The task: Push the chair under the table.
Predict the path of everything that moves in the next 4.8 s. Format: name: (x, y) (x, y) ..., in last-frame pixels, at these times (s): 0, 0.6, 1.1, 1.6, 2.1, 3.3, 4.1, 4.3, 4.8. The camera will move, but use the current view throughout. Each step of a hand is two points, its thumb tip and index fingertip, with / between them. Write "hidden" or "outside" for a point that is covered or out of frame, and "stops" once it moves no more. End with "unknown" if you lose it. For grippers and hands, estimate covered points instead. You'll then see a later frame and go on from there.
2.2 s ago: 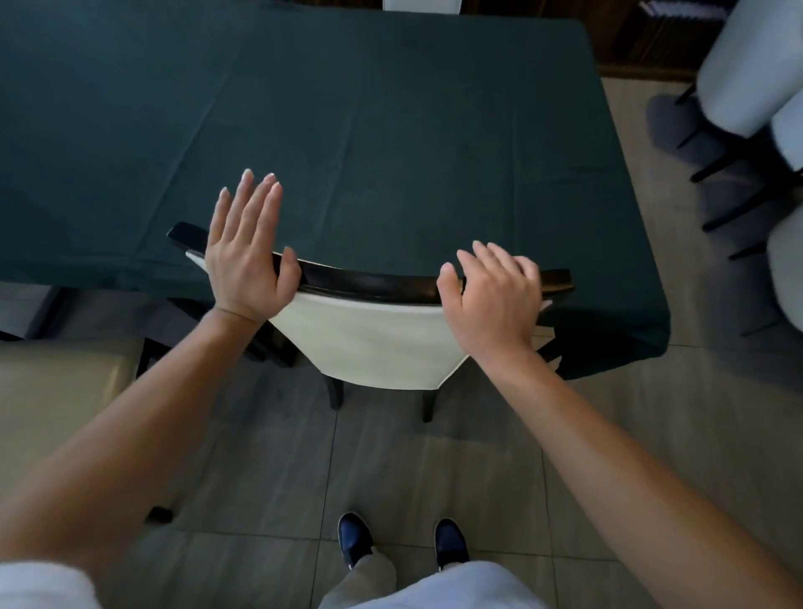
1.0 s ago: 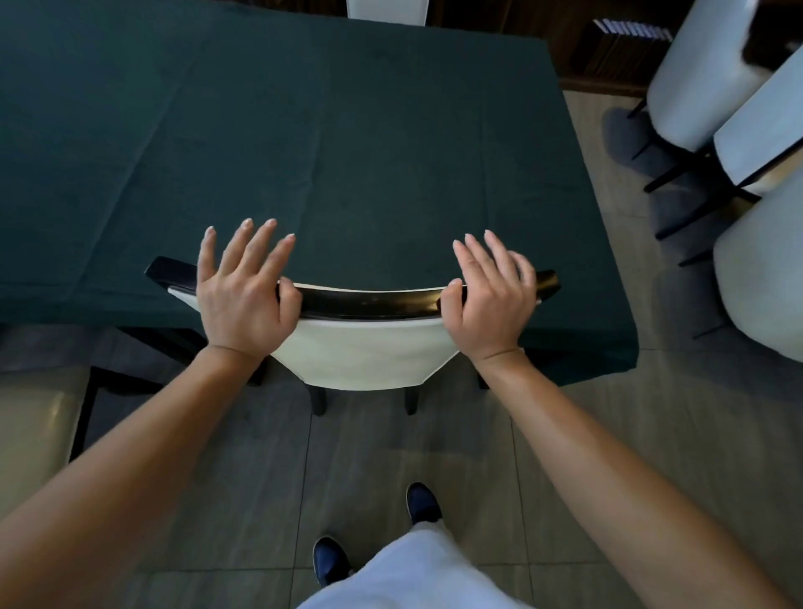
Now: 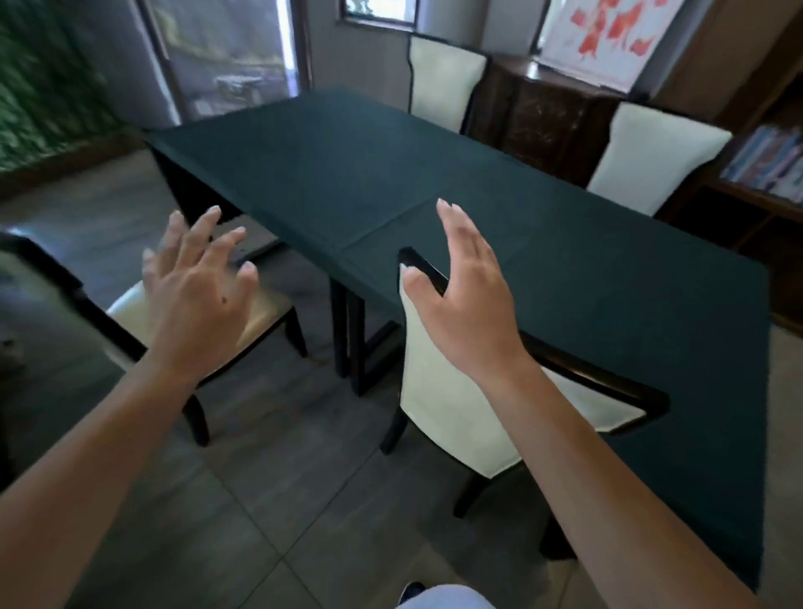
cream dining chair with black frame: (125, 324) (125, 324) (125, 324) (125, 324) (125, 324) (125, 324) (117, 318) (121, 314) (121, 286)
left hand: (247, 265)/(240, 232) outside outside outside outside outside outside outside outside
right hand: (411, 266)/(440, 204) (69, 250)/(82, 164) (23, 170)/(6, 117) outside outside outside/(31, 147) outside/(39, 200) outside/(47, 199) outside/(3, 163)

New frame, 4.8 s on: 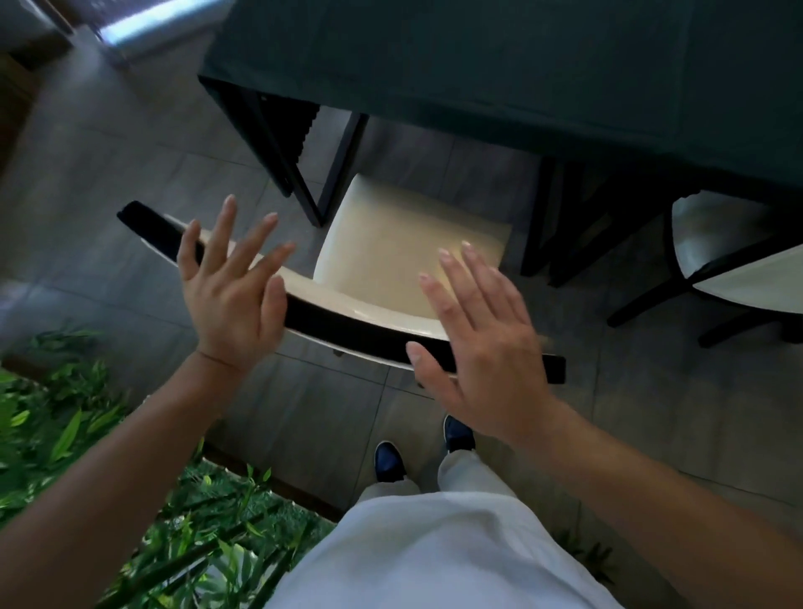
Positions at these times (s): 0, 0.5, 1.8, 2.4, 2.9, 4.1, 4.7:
cream dining chair with black frame: (370, 314) (412, 281) (378, 211) (461, 174) (413, 145) (436, 80) (427, 70)
left hand: (276, 265)/(290, 241) (342, 233)/(351, 210) (293, 96)/(310, 96) (431, 58)/(433, 42) (364, 26)/(368, 11) outside outside
right hand: (408, 334)/(425, 271) (507, 229)/(518, 194) (426, 124)/(461, 93) (580, 50)/(594, 22) (489, 57)/(521, 29) outside outside

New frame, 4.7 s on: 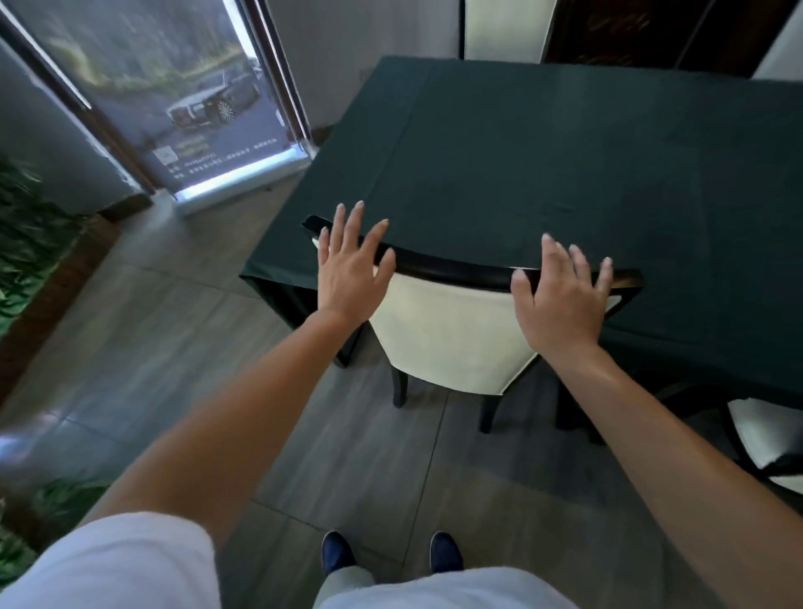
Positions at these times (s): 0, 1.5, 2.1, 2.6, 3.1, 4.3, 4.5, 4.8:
left hand: (388, 250)/(381, 222) outside outside (56, 16)/outside outside outside outside outside
right hand: (526, 270)/(554, 238) (54, 44)/outside (36, 44)/(53, 6) (129, 19)/outside outside outside outside outside

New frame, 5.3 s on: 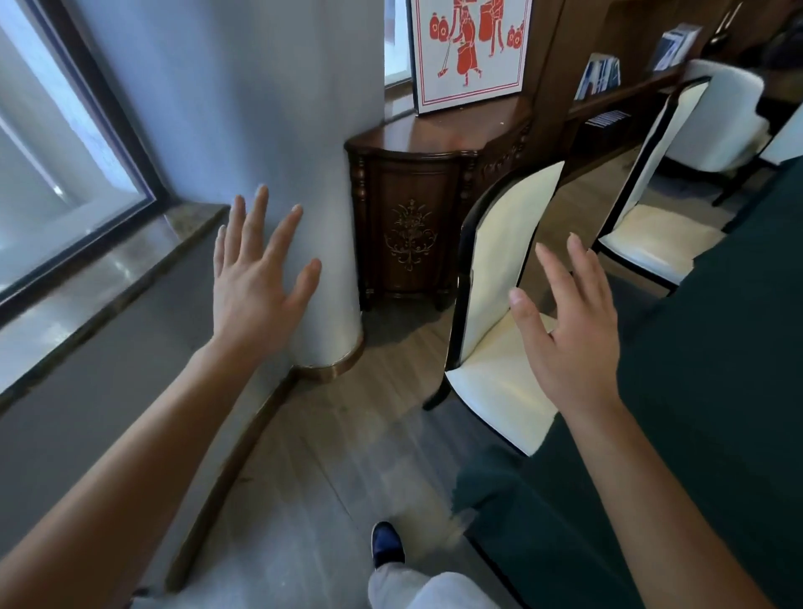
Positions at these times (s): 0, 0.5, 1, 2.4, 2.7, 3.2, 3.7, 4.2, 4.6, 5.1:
cream dining chair with black frame: (499, 308) (499, 308) (499, 308) (499, 308) (499, 308) (499, 308) (499, 308) (499, 308) (505, 307) (521, 308)
left hand: (314, 259)/(294, 208) (361, 149)/(355, 114) (408, 106)/(411, 86) (654, 99)/(686, 84) (660, 113)/(698, 97) (614, 111)/(646, 105) (548, 148)/(574, 152) (539, 160)/(556, 168) (543, 159)/(558, 168) (572, 161)/(588, 167)
right hand: (520, 290)/(543, 247) (502, 181)/(524, 160) (505, 135)/(533, 121) (634, 124)/(673, 128) (630, 126)/(669, 129) (565, 115)/(593, 118) (515, 149)/(536, 163) (509, 185)/(525, 206) (511, 181)/(519, 213) (525, 175)/(533, 205)

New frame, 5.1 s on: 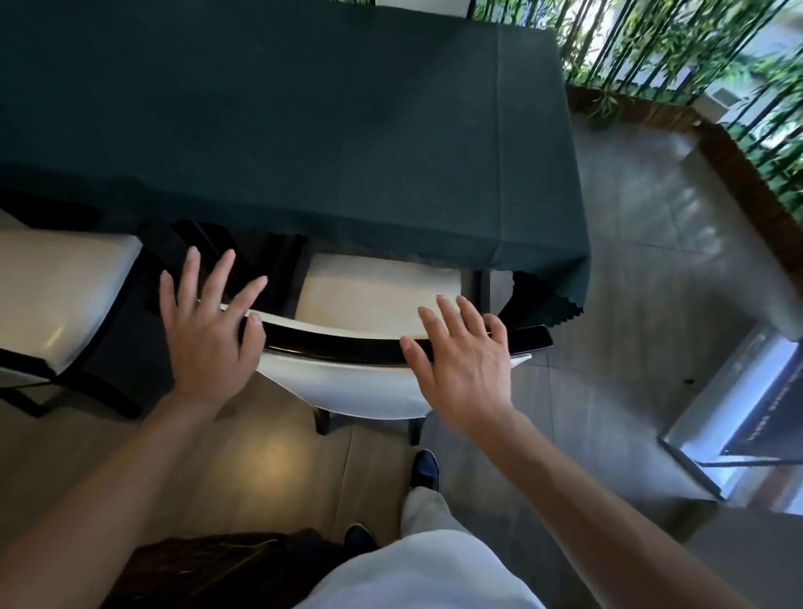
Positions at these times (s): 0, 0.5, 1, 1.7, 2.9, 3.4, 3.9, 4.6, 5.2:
cream dining chair with black frame: (370, 358) (400, 336) (371, 329) (371, 319) (369, 307) (389, 298) (363, 286) (350, 276) (334, 257)
left hand: (248, 309)/(256, 277) (320, 287)/(324, 265) (273, 264)/(280, 243) (267, 239)/(269, 220) (273, 218)/(273, 216) (308, 206)/(305, 186) (285, 186)/(284, 182) (270, 159)/(270, 173) (232, 119)/(239, 135)
right hand: (409, 335)/(426, 313) (482, 283)/(494, 266) (431, 283)/(446, 265) (420, 265)/(433, 242) (419, 237)/(430, 214) (460, 213)/(467, 175) (431, 200)/(432, 174) (376, 191)/(389, 158) (338, 168)/(346, 136)

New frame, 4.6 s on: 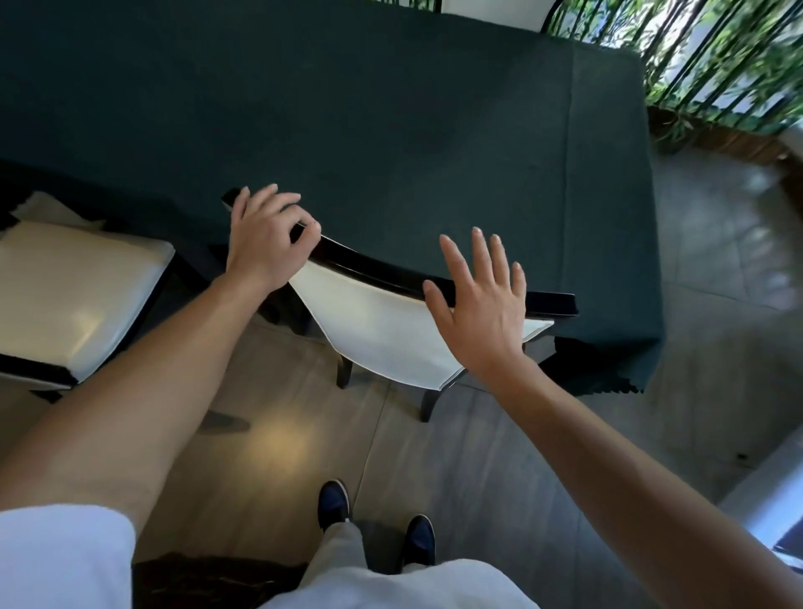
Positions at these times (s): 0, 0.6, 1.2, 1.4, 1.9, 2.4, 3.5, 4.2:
cream dining chair with black frame: (383, 320) (370, 297) (446, 299) (434, 299) (415, 294) (406, 294) (406, 294) hidden
left hand: (311, 223)/(309, 232) (274, 170)/(280, 182) (374, 193)/(375, 185) (370, 191)/(372, 182) (375, 188)/(365, 178) (374, 209)/(361, 178) outside outside
right hand: (432, 281)/(451, 238) (388, 242)/(402, 204) (513, 217)/(529, 188) (511, 218)/(522, 185) (500, 221)/(510, 197) (493, 223)/(495, 180) outside outside

